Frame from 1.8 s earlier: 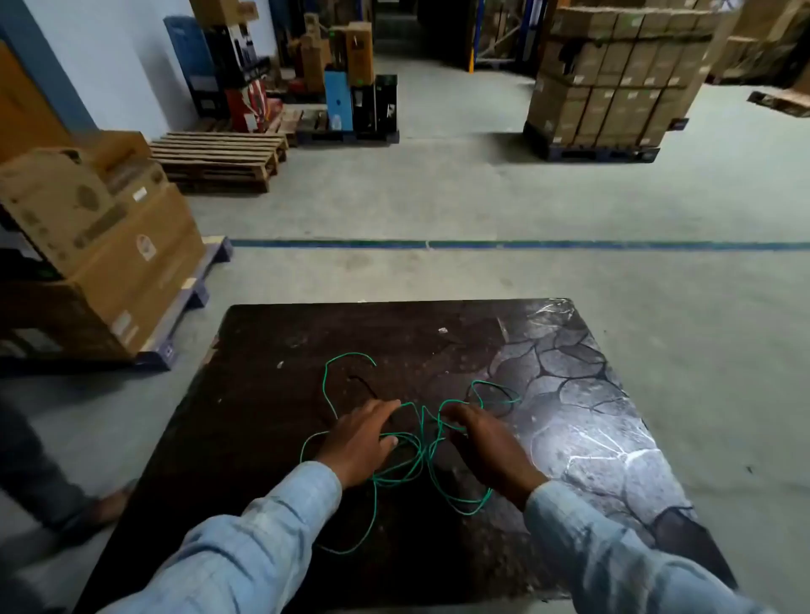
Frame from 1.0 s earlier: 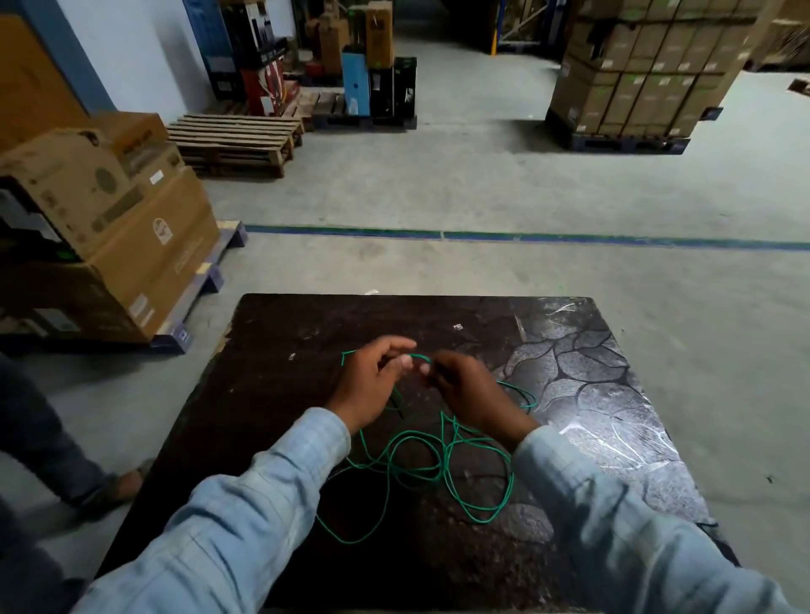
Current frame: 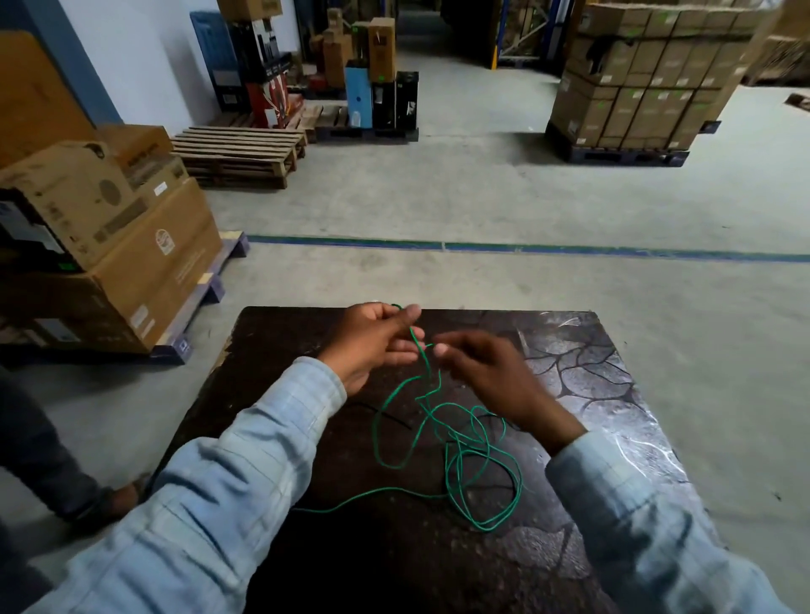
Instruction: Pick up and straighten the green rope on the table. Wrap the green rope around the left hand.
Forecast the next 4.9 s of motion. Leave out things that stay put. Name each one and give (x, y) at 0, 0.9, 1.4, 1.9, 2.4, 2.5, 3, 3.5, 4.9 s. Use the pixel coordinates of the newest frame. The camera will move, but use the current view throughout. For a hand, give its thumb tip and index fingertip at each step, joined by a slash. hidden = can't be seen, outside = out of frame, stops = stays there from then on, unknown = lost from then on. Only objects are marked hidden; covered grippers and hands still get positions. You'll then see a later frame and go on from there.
green rope: (453, 449) (455, 436) (445, 439) (458, 446) (438, 428) (433, 428) (422, 431) (422, 442) (425, 452)
left hand: (419, 309)/(412, 319) (377, 366)/(381, 378) (401, 237)/(420, 253) (419, 271)/(435, 281) (263, 236)/(284, 233) (267, 259)/(286, 257) (397, 356)/(395, 358) (400, 401)/(402, 414) (432, 314)/(451, 326)
right hand: (440, 356)/(438, 342) (575, 248)/(572, 245) (407, 357)/(405, 356) (423, 324)/(437, 345) (474, 379)/(482, 382) (475, 378)/(481, 379) (448, 306)/(444, 308) (552, 221)/(542, 217) (437, 307)/(429, 295)

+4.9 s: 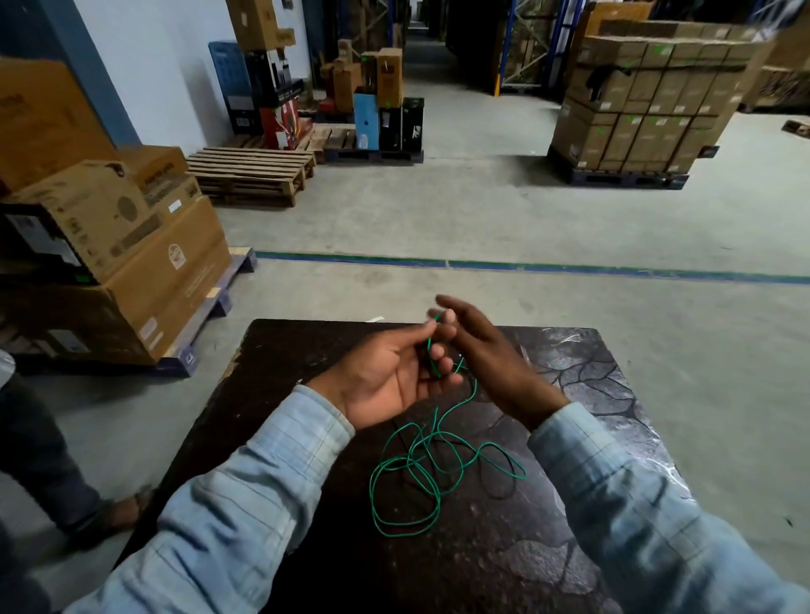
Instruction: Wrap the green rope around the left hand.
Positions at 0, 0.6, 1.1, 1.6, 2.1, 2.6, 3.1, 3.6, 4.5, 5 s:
green rope: (430, 456) (426, 451) (431, 448) (422, 441) (436, 439) (436, 426) (432, 438) (438, 423) (447, 412) (430, 370)
left hand: (438, 325)/(455, 335) (390, 279)/(391, 301) (430, 307)/(451, 360) (337, 216)/(348, 249) (436, 309)/(440, 362) (416, 253)/(407, 277) (446, 309)/(437, 332) (419, 269)/(417, 311) (444, 294)/(437, 345) (342, 226)/(353, 263)
right hand: (442, 319)/(435, 308) (437, 396)/(430, 394) (449, 324)/(454, 323) (433, 375)/(419, 372) (440, 338)/(464, 330) (454, 335)/(443, 351) (438, 372)/(445, 382) (454, 329)/(461, 354) (459, 315)/(455, 319) (442, 393)/(429, 391)

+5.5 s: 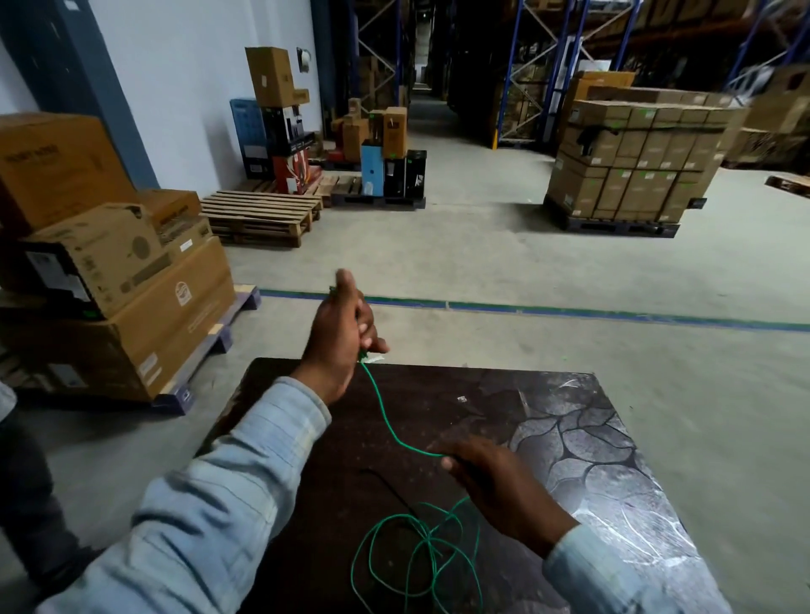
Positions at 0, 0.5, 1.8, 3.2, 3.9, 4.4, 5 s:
green rope: (418, 519) (442, 526) (414, 496) (450, 507) (458, 468) (382, 334) (433, 428)
left hand: (344, 270)/(362, 310) (447, 385)/(440, 437) (352, 278)/(367, 300) (399, 352)/(402, 373) (438, 382)/(452, 428) (336, 265)/(360, 271) (424, 384)/(431, 377)
right hand: (442, 459)/(431, 456) (467, 379)/(463, 374) (432, 434)/(418, 431) (460, 446)/(445, 459) (475, 374)/(479, 388) (451, 443)/(464, 465) (471, 427)/(464, 425)

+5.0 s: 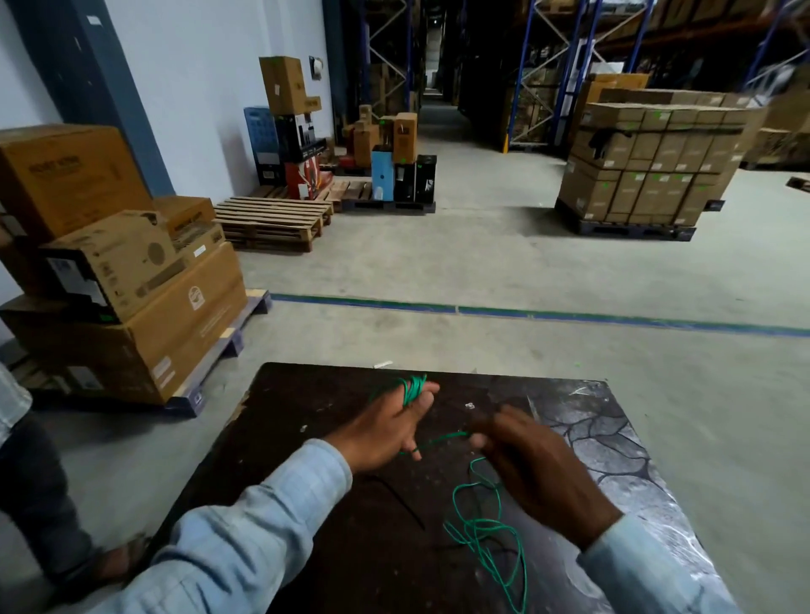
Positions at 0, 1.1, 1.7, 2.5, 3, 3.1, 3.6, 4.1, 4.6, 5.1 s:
green rope: (437, 437) (386, 338) (465, 430) (432, 379) (464, 427) (464, 439) (371, 305) (426, 375) (472, 396) (390, 308)
left hand: (429, 392)/(436, 385) (406, 316)/(409, 328) (448, 353)/(487, 378) (455, 375)/(460, 353) (497, 427)/(505, 457) (478, 382)/(504, 417) (334, 238)/(364, 228) (453, 367)/(461, 366) (462, 333)/(510, 346) (426, 301)/(403, 266)
right hand: (475, 437)/(468, 435) (459, 459)/(470, 464) (481, 388)/(478, 400) (454, 438)/(450, 438) (487, 398)/(489, 394) (484, 389)/(484, 400) (447, 474)/(439, 480) (482, 386)/(472, 384) (472, 384)/(474, 399) (441, 480)/(421, 433)

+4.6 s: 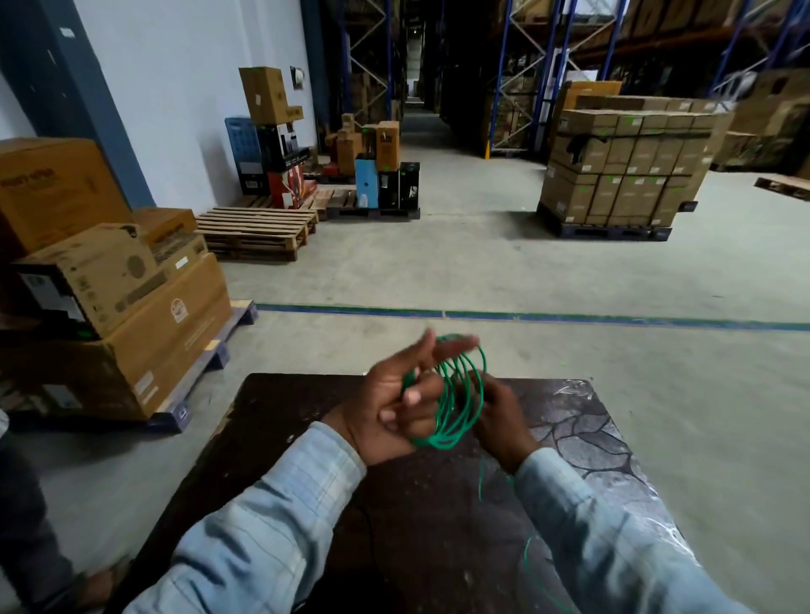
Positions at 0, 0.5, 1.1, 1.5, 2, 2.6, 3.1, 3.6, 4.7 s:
green rope: (452, 399) (369, 315) (450, 432) (412, 340) (377, 314) (427, 432) (392, 344) (407, 382) (417, 386)
left hand: (438, 337)/(485, 348) (404, 307)/(381, 273) (465, 383)/(494, 410) (394, 286)/(429, 284) (417, 305)/(410, 276) (445, 402)/(435, 450) (342, 288)/(395, 284) (447, 398)/(446, 376) (414, 329)/(450, 334)
right hand: (453, 386)/(455, 401) (423, 483)/(402, 437) (467, 382)/(480, 394) (434, 425)/(441, 457) (416, 448)/(418, 445) (483, 406)/(497, 426) (482, 425)/(462, 446) (429, 496)/(403, 456) (416, 430)/(404, 428)

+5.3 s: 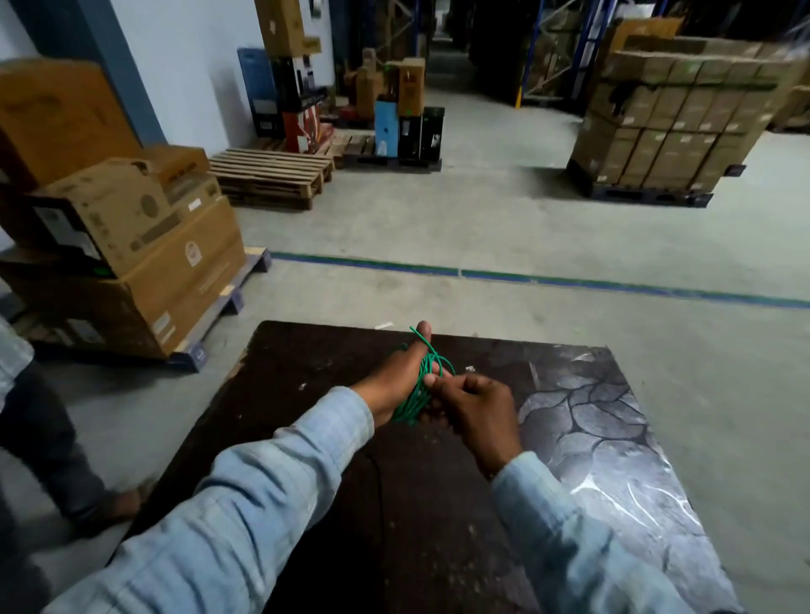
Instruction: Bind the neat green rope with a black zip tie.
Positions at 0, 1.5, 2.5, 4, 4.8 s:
green rope: (420, 380) (295, 471) (358, 395) (440, 405) (453, 396)
black zip tie: (380, 491) hidden hidden (495, 455) (496, 465)
left hand: (427, 323)/(451, 380) (322, 437)/(332, 441) (413, 361)/(420, 431) (434, 397)/(441, 394) (465, 421)/(458, 372)
right hand: (429, 379)/(435, 401) (359, 448)/(367, 445) (389, 422)/(384, 421) (446, 406)/(454, 410) (460, 393)/(445, 398)

